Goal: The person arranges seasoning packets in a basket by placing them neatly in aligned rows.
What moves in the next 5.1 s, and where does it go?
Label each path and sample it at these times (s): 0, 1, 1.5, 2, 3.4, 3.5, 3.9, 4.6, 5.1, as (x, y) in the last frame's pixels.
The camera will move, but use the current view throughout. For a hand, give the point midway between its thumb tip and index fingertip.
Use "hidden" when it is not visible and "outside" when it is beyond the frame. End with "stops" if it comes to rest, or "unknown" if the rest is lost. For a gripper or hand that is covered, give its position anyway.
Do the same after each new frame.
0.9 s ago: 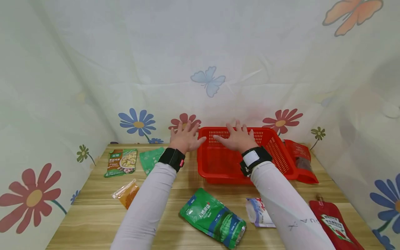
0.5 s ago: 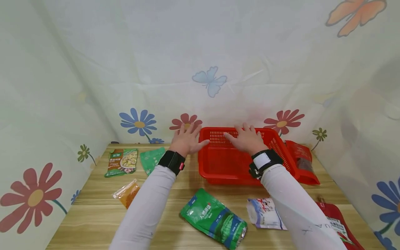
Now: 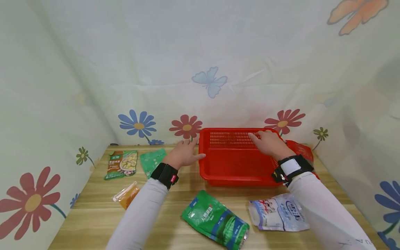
red plastic basket: (244, 158) (245, 157) (244, 158) (242, 158) (217, 157) (215, 157) stops
left hand: (205, 146) (207, 156) (205, 158) (203, 159) (179, 160) (177, 160) (175, 160) (180, 162) (199, 180)
right hand: (253, 135) (286, 149) (286, 150) unknown

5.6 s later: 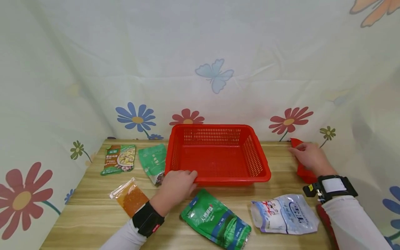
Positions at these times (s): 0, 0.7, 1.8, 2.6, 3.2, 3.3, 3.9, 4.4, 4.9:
red dried chili packet: (305, 165) (304, 159) (305, 159) (303, 159) (290, 150) (288, 150) (268, 149) (240, 153) (221, 157)
left hand: (198, 181) (197, 180) (197, 180) (197, 181) (197, 181) (197, 181) (198, 180) (203, 181) (223, 168)
right hand: (294, 149) (310, 160) (306, 163) (305, 163) (293, 160) (289, 159) (268, 159) (246, 165) (231, 170)

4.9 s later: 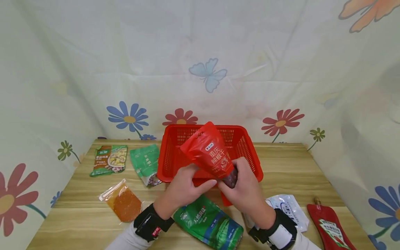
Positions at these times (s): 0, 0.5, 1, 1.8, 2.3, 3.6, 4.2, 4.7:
red dried chili packet: (216, 160) (208, 160) (208, 160) (203, 168) (215, 182) (240, 147) (246, 134) (243, 135)
left hand: (217, 169) (219, 160) (222, 160) (213, 161) (226, 179) (209, 178) (195, 182) (192, 181)
right hand: (225, 171) (218, 172) (217, 173) (219, 178) (221, 172) (244, 132) (248, 123) (244, 127)

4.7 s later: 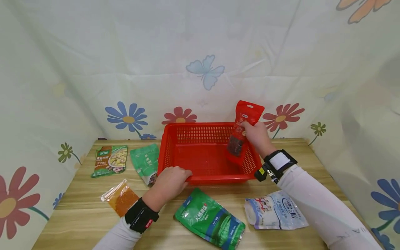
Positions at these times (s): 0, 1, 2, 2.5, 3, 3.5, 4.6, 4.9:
red dried chili packet: (242, 132) (238, 135) (239, 138) stops
white and blue salt packet: (277, 212) (277, 212) (277, 212) (277, 212) (277, 212) (277, 212) (277, 212) (264, 208)
right hand: (244, 124) (240, 130) (240, 139) (240, 139) (240, 141) (244, 142) (264, 199) (263, 210)

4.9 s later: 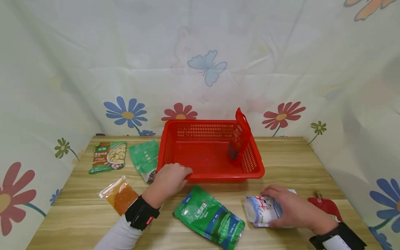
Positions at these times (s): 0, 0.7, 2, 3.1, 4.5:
white and blue salt packet: (273, 209) (271, 207) (262, 199) (242, 200) (241, 182)
left hand: (193, 177) (194, 177) (218, 190) (235, 194) (227, 183)
right hand: (263, 208) (264, 206) (255, 200) (235, 204) (257, 203)

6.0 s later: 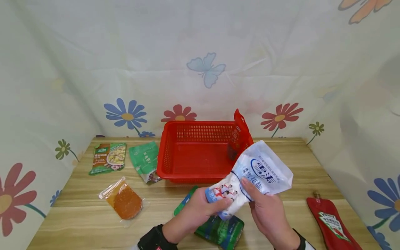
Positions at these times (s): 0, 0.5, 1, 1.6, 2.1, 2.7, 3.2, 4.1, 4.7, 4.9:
white and blue salt packet: (248, 182) (236, 150) (214, 142) (213, 143) (214, 142) (216, 140) (216, 142) (216, 142) (219, 141) (219, 141)
left hand: (232, 193) (213, 172) (201, 178) stops
right hand: (249, 170) (236, 140) (214, 134) (214, 137) (215, 136) (217, 137) (218, 146) (220, 153) stops

